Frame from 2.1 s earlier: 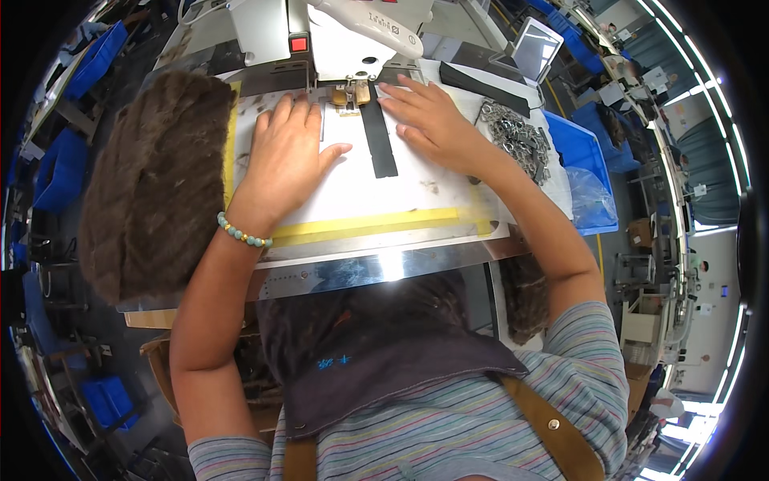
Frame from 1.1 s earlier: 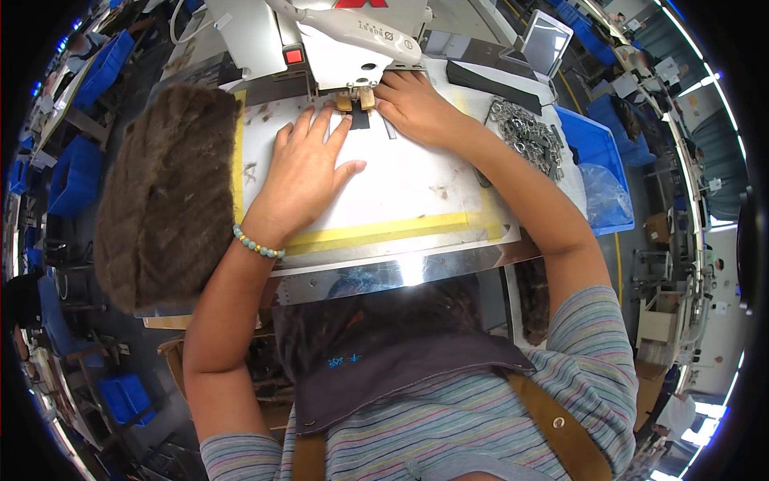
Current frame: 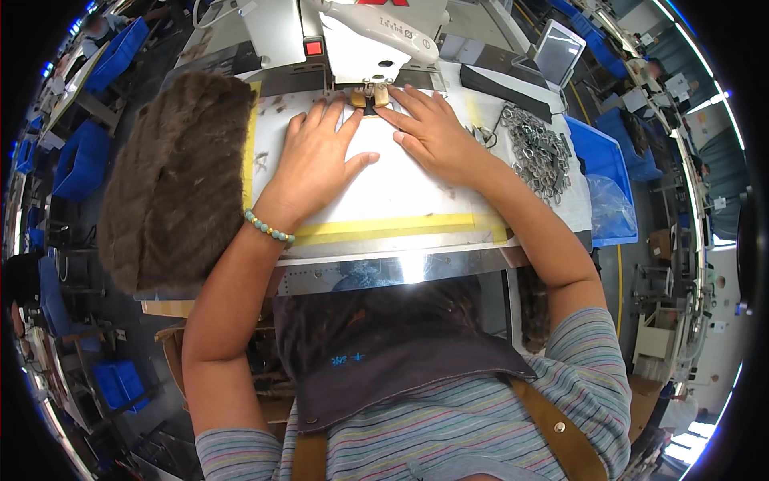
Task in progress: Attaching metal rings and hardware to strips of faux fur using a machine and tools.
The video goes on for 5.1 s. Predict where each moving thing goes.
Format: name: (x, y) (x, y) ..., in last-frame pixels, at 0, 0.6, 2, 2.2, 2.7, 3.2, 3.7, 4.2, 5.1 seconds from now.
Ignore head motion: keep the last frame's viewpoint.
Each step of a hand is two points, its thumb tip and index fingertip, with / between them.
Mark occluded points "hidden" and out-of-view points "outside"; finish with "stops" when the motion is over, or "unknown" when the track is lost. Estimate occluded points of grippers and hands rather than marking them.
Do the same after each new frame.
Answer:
brown faux fur strip: hidden (185, 171) (389, 219) (383, 234) (382, 224) (376, 212) stops
left hand: (373, 155)/(357, 111) (181, 123)/(162, 105) (365, 224)/(337, 160) (337, 185)/(339, 159) (347, 190)/(359, 176) (336, 142)/(345, 135) (343, 128)/(346, 120) (345, 134)/(348, 123) (339, 138)/(343, 124)
right hand: (396, 136)/(381, 110) (402, 136)/(381, 111) (373, 190)/(357, 171) (397, 132)/(393, 112) (403, 168)/(402, 162) (391, 124)/(390, 118) (393, 118)/(391, 112) (397, 119)/(396, 114) (414, 118)/(411, 109)

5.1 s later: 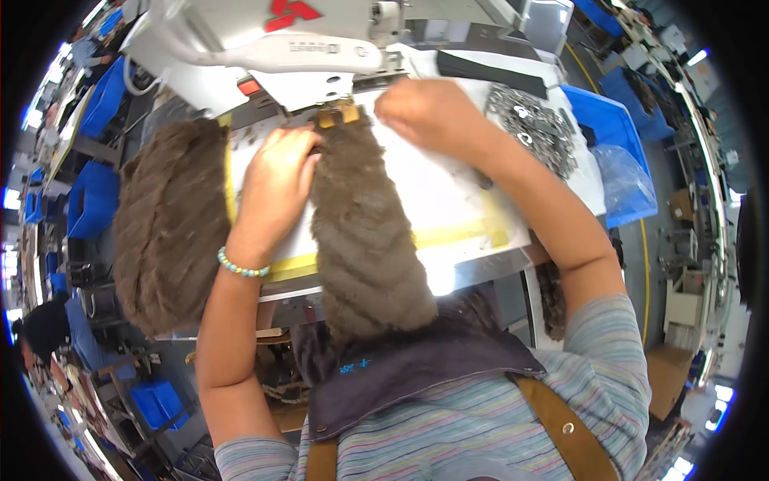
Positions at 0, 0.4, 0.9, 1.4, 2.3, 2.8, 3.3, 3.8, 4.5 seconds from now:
metal ring with black tab: hidden hidden hidden (524, 135) (363, 103) (331, 148) (331, 141) (338, 125) (337, 126)
left hand: (313, 158)/(313, 144) (313, 155)/(313, 140) (316, 158)/(313, 145) (320, 159)/(318, 144) (334, 153)/(334, 144) (322, 145)/(326, 138) (331, 152)/(335, 146) (338, 164)/(332, 140) (341, 170)/(334, 145)
right hand: (389, 121)/(384, 112) (559, 108)/(552, 94) (547, 120)/(540, 111) (520, 138)/(511, 126) (370, 105)/(362, 99) (350, 177)/(339, 171) (356, 167)/(344, 156) (360, 148)/(350, 139) (358, 151)/(349, 136)

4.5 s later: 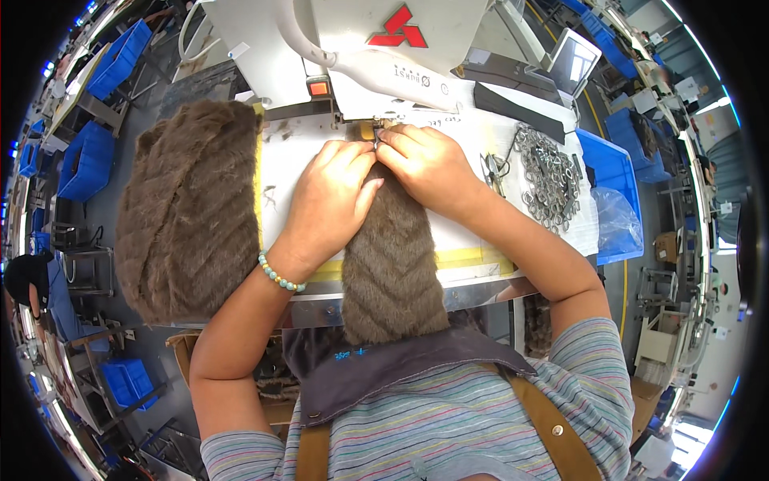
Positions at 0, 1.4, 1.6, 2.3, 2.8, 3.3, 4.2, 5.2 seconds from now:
left hand: (377, 184)/(374, 158) (381, 191)/(385, 160) (381, 187)/(380, 154) (384, 189)/(384, 155) (383, 189)/(385, 158) (380, 189)/(383, 157) (380, 182)/(384, 146) (369, 163)/(356, 147)
right hand: (393, 167)/(387, 151) (402, 161)/(383, 134) (405, 166)/(388, 137) (404, 165)/(386, 135) (401, 164)/(387, 135) (405, 163)/(390, 139) (405, 158)/(391, 137) (394, 154)/(387, 145)

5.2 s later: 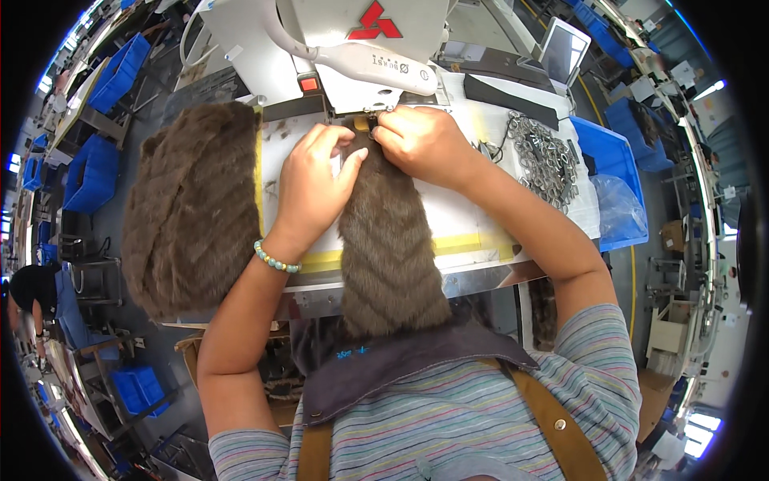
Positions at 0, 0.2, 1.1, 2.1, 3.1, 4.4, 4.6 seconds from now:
brown faux fur strip: (388, 233) (391, 237) (627, 248) (569, 306) (564, 307) (569, 296) (569, 296)
metal ring with black tab: (373, 127) (378, 154) (527, 185) hidden hidden hidden hidden
left hand: (364, 157)/(351, 142) (361, 153)/(352, 137) (354, 163)/(362, 155) (328, 153)/(336, 144) (338, 163)/(345, 156) (384, 196)/(387, 182) (383, 192)/(386, 178)
right hand: (388, 147)/(381, 138) (399, 173)/(388, 164) (710, 246)/(724, 219) (617, 290)/(629, 291) (590, 303)/(596, 305) (625, 183)/(624, 174) (555, 143)/(555, 133)

